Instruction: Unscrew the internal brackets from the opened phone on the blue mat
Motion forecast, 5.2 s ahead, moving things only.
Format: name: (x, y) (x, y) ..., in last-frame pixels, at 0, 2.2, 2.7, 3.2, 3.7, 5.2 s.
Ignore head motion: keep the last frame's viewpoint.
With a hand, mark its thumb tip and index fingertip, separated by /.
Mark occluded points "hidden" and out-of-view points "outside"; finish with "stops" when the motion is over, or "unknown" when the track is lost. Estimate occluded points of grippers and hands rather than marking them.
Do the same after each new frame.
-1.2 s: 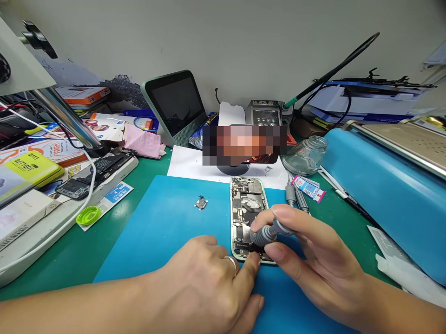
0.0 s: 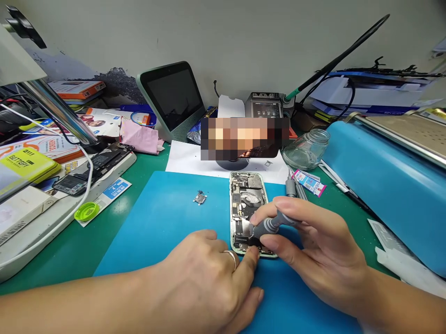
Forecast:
left hand: (259, 286)/(258, 251) (283, 292)/(225, 301) (270, 278)/(268, 253) (270, 280)/(263, 250) (267, 279)/(265, 250) (270, 276)/(260, 253)

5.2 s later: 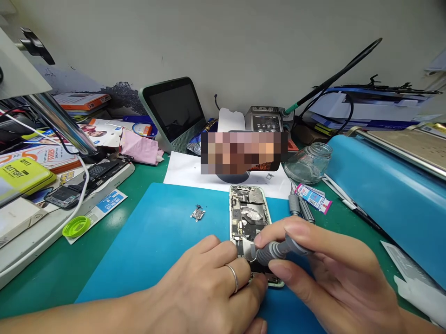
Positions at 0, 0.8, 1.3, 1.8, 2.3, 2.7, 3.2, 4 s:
right hand: (279, 262)/(294, 230) (278, 262)/(293, 232) (279, 260)/(291, 229) (278, 260)/(288, 230) (278, 259)/(292, 227) (279, 259)/(290, 226) (278, 258)/(288, 226) (278, 258)/(282, 227)

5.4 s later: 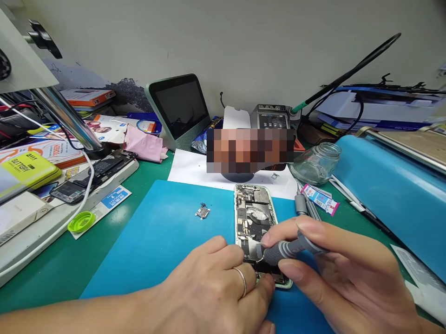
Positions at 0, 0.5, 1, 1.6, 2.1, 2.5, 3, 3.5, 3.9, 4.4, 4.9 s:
gray precision screwdriver: (285, 249) (285, 250) (285, 248) (283, 250) (282, 252) (286, 248) (293, 247) (288, 238) (285, 243) (282, 250) (282, 245)
left hand: (283, 318)/(269, 283) (284, 317)/(268, 283) (285, 318)/(267, 282) (282, 317)/(265, 287) (276, 314)/(263, 293) (270, 321)/(261, 301) (268, 316)/(261, 302) (270, 319)/(265, 300) (271, 324)/(260, 305) (271, 322)/(259, 305) (266, 320)/(261, 291)
right hand: (289, 261)/(299, 229) (286, 259)/(288, 230) (287, 260)/(297, 226) (285, 260)/(303, 226) (285, 265)/(297, 231) (277, 252)/(281, 240) (277, 246)/(297, 241) (273, 242)/(286, 223) (274, 242)/(284, 226) (274, 249)/(286, 234) (266, 248)/(284, 236)

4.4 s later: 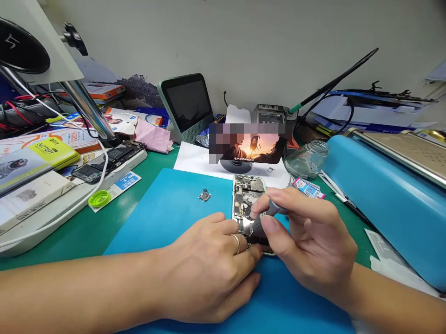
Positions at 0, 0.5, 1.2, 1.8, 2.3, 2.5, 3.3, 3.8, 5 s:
gray precision screwdriver: (268, 212) (269, 209) (274, 207) (270, 201) (270, 216) (279, 207) (271, 211) (273, 208) (274, 207)
left hand: (259, 274)/(250, 266) (255, 273)/(253, 257) (255, 279)/(257, 259) (253, 280)/(257, 253) (252, 279)/(251, 257) (254, 279)/(254, 255) stops
right hand: (264, 219)/(270, 193) (258, 218)/(268, 194) (258, 216)/(272, 191) (260, 209)/(271, 184) (262, 219)/(266, 208) (271, 214)/(278, 191) (265, 221)/(274, 183) (263, 223)/(278, 183) (259, 218)/(276, 179)

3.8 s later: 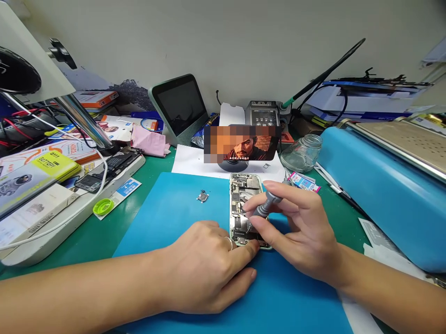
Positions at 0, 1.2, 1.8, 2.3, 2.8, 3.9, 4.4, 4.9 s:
gray precision screwdriver: (265, 208) (265, 206) (261, 210) (261, 211) (261, 212) (261, 213) (260, 217) (260, 217)
right hand: (258, 220)/(266, 185) (253, 216)/(264, 181) (259, 220)/(260, 188) (254, 224)/(261, 191) (263, 222)/(265, 193) (266, 218)/(265, 194) (262, 226)/(259, 202) (263, 228)/(258, 203)

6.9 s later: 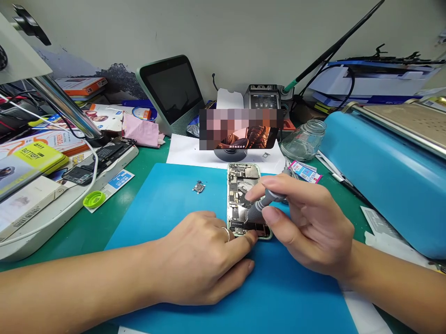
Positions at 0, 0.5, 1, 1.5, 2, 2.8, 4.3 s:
left hand: (251, 262)/(253, 242) (251, 261)/(253, 245) (250, 261)/(248, 251) (249, 260)/(249, 249) (249, 260)/(248, 251) (250, 259)/(240, 258) (250, 260)/(251, 247)
right hand: (265, 210)/(264, 183) (262, 214)/(259, 188) (262, 214)/(256, 188) (264, 213)/(259, 186) (265, 214)/(260, 188) (249, 217)/(254, 192) (261, 214)/(266, 179)

